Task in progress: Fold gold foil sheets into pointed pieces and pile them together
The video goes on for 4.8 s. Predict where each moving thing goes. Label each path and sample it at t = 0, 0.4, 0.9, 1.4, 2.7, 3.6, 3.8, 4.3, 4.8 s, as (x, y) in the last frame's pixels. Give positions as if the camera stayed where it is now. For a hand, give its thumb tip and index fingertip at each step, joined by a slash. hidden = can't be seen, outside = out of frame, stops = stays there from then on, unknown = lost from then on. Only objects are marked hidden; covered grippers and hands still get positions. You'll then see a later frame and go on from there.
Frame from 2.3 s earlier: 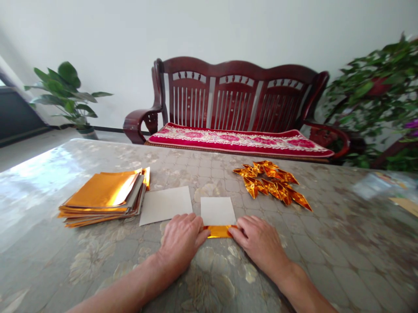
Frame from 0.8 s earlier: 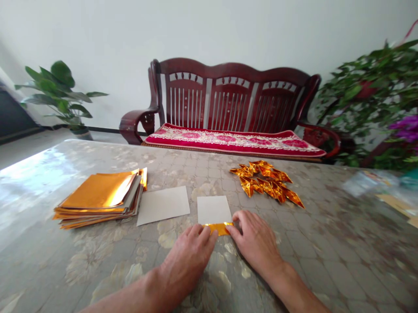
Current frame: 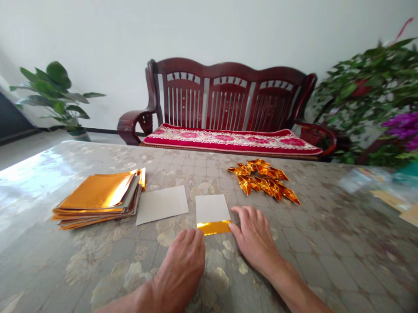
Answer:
left hand: (194, 250)/(200, 249) (195, 246)/(200, 247) (206, 246)/(214, 241) (210, 254)/(220, 246) (210, 251)/(223, 239) (212, 233)/(214, 233) (209, 230)/(207, 236) (206, 226)/(204, 233) (204, 223)/(202, 229)
right hand: (233, 223)/(233, 211) (235, 223)/(232, 223) (232, 223)/(228, 216) (232, 222)/(233, 218) (239, 228)/(232, 215) (223, 232)/(217, 231) (224, 229)/(222, 229) (226, 226)/(228, 230) (227, 223)/(231, 230)

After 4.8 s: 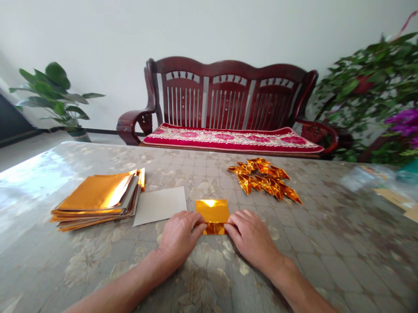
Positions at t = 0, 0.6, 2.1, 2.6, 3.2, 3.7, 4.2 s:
gold foil sheet with grey backing: (213, 217) (212, 216) (212, 215) (213, 216) (213, 216) (212, 213) (208, 207)
left hand: (204, 223)/(202, 229) (203, 223)/(203, 222) (205, 244)/(211, 239) (195, 247)/(197, 243) (197, 237)/(199, 240) (198, 233)/(202, 232) (196, 221)/(197, 226)
right hand: (227, 223)/(231, 230) (227, 221)/(232, 229) (218, 225)/(222, 226) (232, 223)/(233, 224) (227, 226)/(224, 219) (228, 220)/(223, 217) (231, 222)/(231, 231)

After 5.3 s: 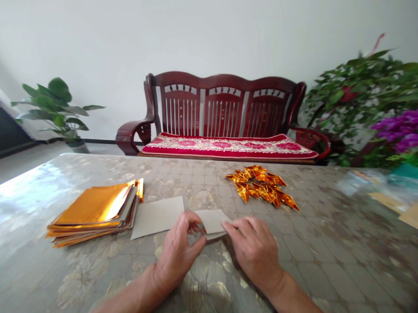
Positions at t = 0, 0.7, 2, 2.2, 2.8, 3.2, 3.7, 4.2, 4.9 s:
left hand: (198, 233)/(200, 227) (206, 236)/(204, 244) (199, 230)/(195, 238) (199, 230)/(194, 238) (199, 230)/(195, 238) (200, 232)/(197, 240) (200, 232)/(198, 245) (198, 230)/(198, 240) (199, 228)/(198, 238)
right hand: (232, 229)/(224, 224) (223, 237)/(223, 240) (222, 228)/(229, 235) (223, 227)/(229, 235) (222, 228)/(230, 235) (224, 229)/(226, 232) (225, 229)/(220, 231) (226, 227)/(221, 228) (225, 224)/(220, 226)

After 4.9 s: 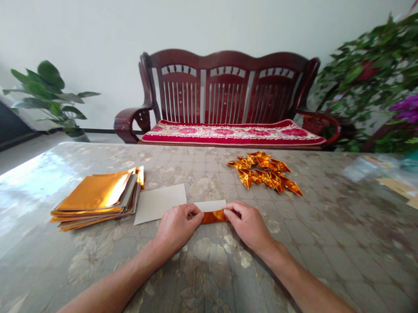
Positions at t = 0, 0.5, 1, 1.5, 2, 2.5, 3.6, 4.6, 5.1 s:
gold foil sheet with grey backing: (211, 212) (212, 215) (212, 215) (213, 216) (213, 216) (213, 217) (213, 217) (220, 214) (220, 216)
left hand: (200, 213)/(200, 222) (200, 216)/(197, 224) (200, 216)/(196, 225) (202, 218)/(195, 225) (203, 218)/(196, 226) (202, 219)/(194, 226) (201, 243)/(211, 234) (189, 228)/(210, 210) (200, 229)/(218, 217)
right hand: (226, 210)/(222, 211) (222, 216)/(225, 223) (224, 217)/(228, 224) (225, 217)/(228, 225) (225, 219)/(229, 225) (225, 219)/(229, 225) (222, 221)/(223, 211) (230, 223)/(223, 225) (230, 225)/(220, 220)

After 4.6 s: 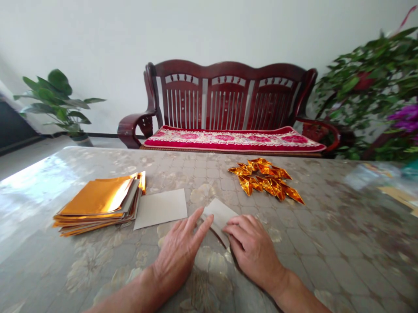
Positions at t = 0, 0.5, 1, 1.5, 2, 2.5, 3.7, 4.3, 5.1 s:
gold foil sheet with grey backing: (221, 221) (221, 223) (221, 224) (221, 224) (221, 225) (219, 228) stops
left hand: (190, 236)/(211, 217) (201, 236)/(219, 224) (203, 237)/(220, 226) (202, 240)/(219, 229) (205, 241)/(219, 232) (205, 241)/(220, 230) (201, 239)/(220, 227) (201, 237)/(218, 229) (205, 238)/(217, 231)
right hand: (231, 231)/(223, 233) (231, 233)/(221, 227) (234, 222)/(233, 214) (235, 223)/(232, 220) (231, 217)/(225, 209) (223, 224)/(216, 219) (236, 234)/(224, 233) (230, 241)/(222, 236) (232, 238)/(220, 238)

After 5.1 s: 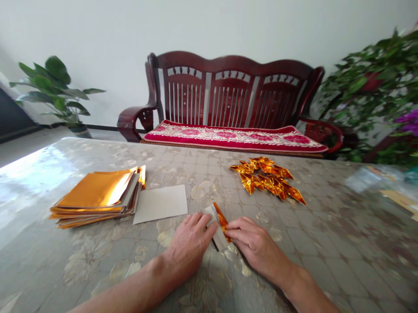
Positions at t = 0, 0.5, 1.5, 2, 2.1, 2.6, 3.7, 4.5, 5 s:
gold foil sheet with grey backing: (219, 226) (216, 223) (214, 222) (215, 222) (215, 223) (215, 223) (216, 224) (214, 222) (211, 216)
left hand: (205, 235)/(218, 229) (217, 249)/(228, 239) (219, 251)/(228, 238) (219, 253)/(230, 241) (219, 253)/(229, 241) (223, 251)/(227, 245) (222, 251)/(233, 243) (227, 258)/(235, 240) (209, 235)/(223, 236)
right hand: (232, 236)/(220, 235) (232, 235)/(220, 236) (223, 221)/(212, 210) (223, 220)/(213, 213) (222, 220)/(214, 214) (219, 219)/(211, 211) (215, 209)/(208, 193) (214, 210)/(207, 195) (223, 212)/(216, 215)

